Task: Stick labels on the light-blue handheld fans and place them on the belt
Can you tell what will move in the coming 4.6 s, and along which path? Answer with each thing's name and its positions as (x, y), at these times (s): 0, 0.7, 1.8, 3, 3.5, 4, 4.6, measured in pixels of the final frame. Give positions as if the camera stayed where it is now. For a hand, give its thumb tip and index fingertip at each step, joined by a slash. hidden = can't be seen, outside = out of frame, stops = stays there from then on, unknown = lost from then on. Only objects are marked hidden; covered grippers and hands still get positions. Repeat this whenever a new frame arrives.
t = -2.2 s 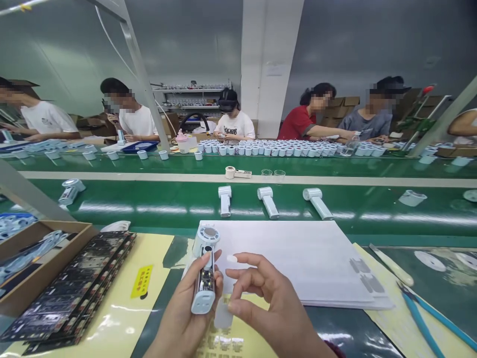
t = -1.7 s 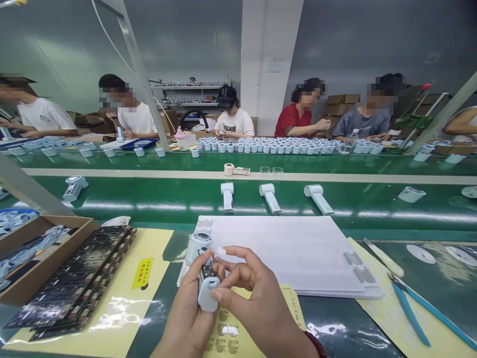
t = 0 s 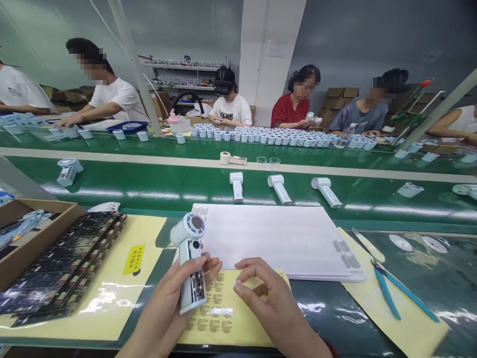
light-blue handheld fan: (191, 259) (194, 279) (198, 256) (193, 183) stops
light-blue handheld fan: (69, 171) (69, 171) (69, 171) (69, 171) (89, 138) (99, 103) (170, 223)
left hand: (204, 258)/(203, 251) (214, 276)/(210, 264) (202, 261)/(206, 237) (148, 167)/(144, 166) (109, 168)/(105, 168) (115, 155)/(117, 153) (168, 215)/(187, 218)
right hand: (236, 286)/(235, 286) (232, 304)/(238, 316) (201, 282)/(203, 290) unknown

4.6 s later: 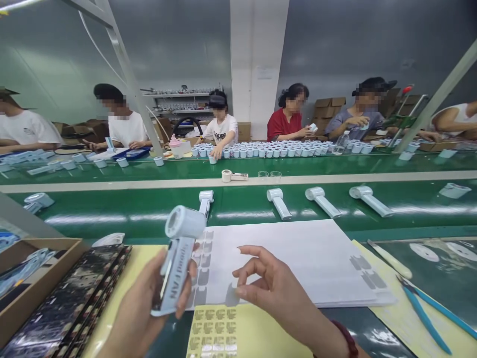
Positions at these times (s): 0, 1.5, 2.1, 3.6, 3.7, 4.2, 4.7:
light-blue handheld fan: (179, 257) (205, 302) (201, 319) (213, 304) (212, 300) (212, 295) (196, 270)
small grey label: (232, 295) (214, 328) hidden hidden hidden hidden hidden
left hand: (176, 249)/(195, 248) (213, 279)/(208, 283) (220, 314)/(218, 299) (206, 284)/(212, 274) (205, 284)/(210, 272) (205, 278)/(212, 268) (211, 291)/(207, 259)
right hand: (234, 289)/(236, 253) (213, 339)/(227, 263) outside (225, 347)/outside (223, 346)/(224, 354) (221, 330)/(222, 342) (231, 300)/(222, 294)

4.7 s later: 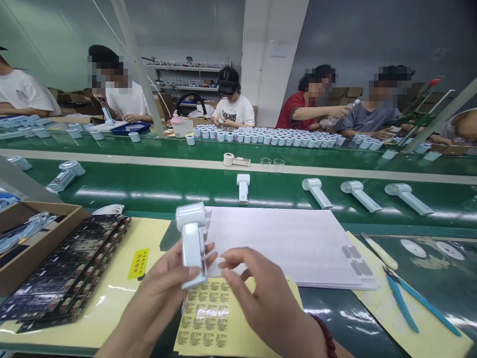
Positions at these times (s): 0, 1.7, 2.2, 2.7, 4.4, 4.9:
light-blue handheld fan: (192, 242) (204, 182) stops
light-blue handheld fan: (66, 175) (76, 173) (91, 171) (120, 165) (202, 261) (205, 264)
left hand: (206, 262)/(204, 234) (112, 165)/(108, 164) (96, 170)/(88, 170) (117, 159)/(121, 161) (204, 244)/(212, 241) unknown
right hand: (224, 272)/(216, 265) (215, 219)/(212, 208) (214, 218)/(210, 210) (213, 215)/(210, 206) (216, 279)/(224, 246) (214, 285)/(219, 248)

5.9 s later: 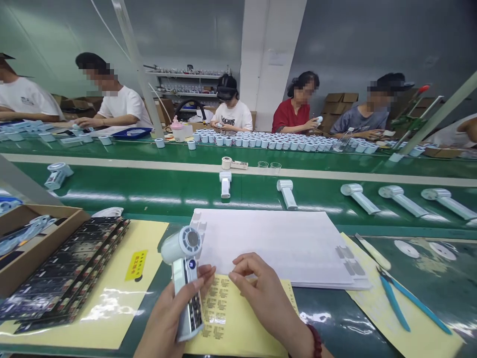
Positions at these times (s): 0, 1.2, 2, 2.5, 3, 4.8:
light-blue handheld fan: (185, 278) (181, 295) (197, 264) (200, 256) (171, 205) (197, 189)
left hand: (204, 274)/(204, 266) (205, 297)/(203, 278) (190, 255)/(198, 245) (211, 277)/(211, 242) (181, 216)/(179, 208) unknown
right hand: (234, 271)/(234, 282) (230, 277)/(233, 288) (203, 298)/(204, 304) (206, 280)/(208, 290) (216, 237)/(212, 221) (204, 221)/(203, 206)

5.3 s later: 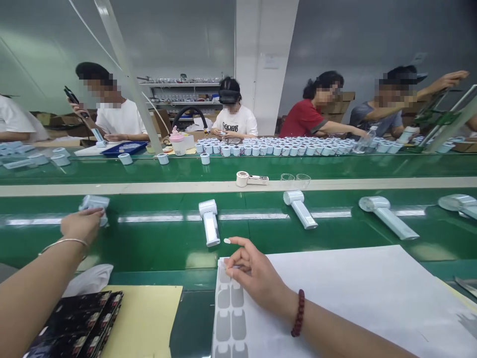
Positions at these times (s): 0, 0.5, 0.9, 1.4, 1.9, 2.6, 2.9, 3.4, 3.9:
light-blue handheld fan: hidden (116, 260) outside hidden hidden hidden hidden hidden hidden
small grey label: (224, 271) (226, 268) (239, 278) hidden hidden hidden hidden hidden hidden
right hand: (229, 272)/(226, 244) (224, 249)/(222, 237) (240, 273)/(235, 236) unknown

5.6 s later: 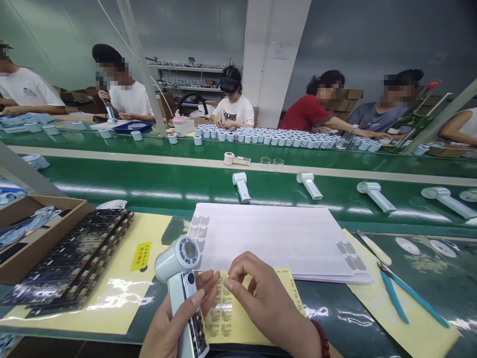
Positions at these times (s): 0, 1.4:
right hand: (229, 281)/(233, 289) (209, 293)/(212, 299)

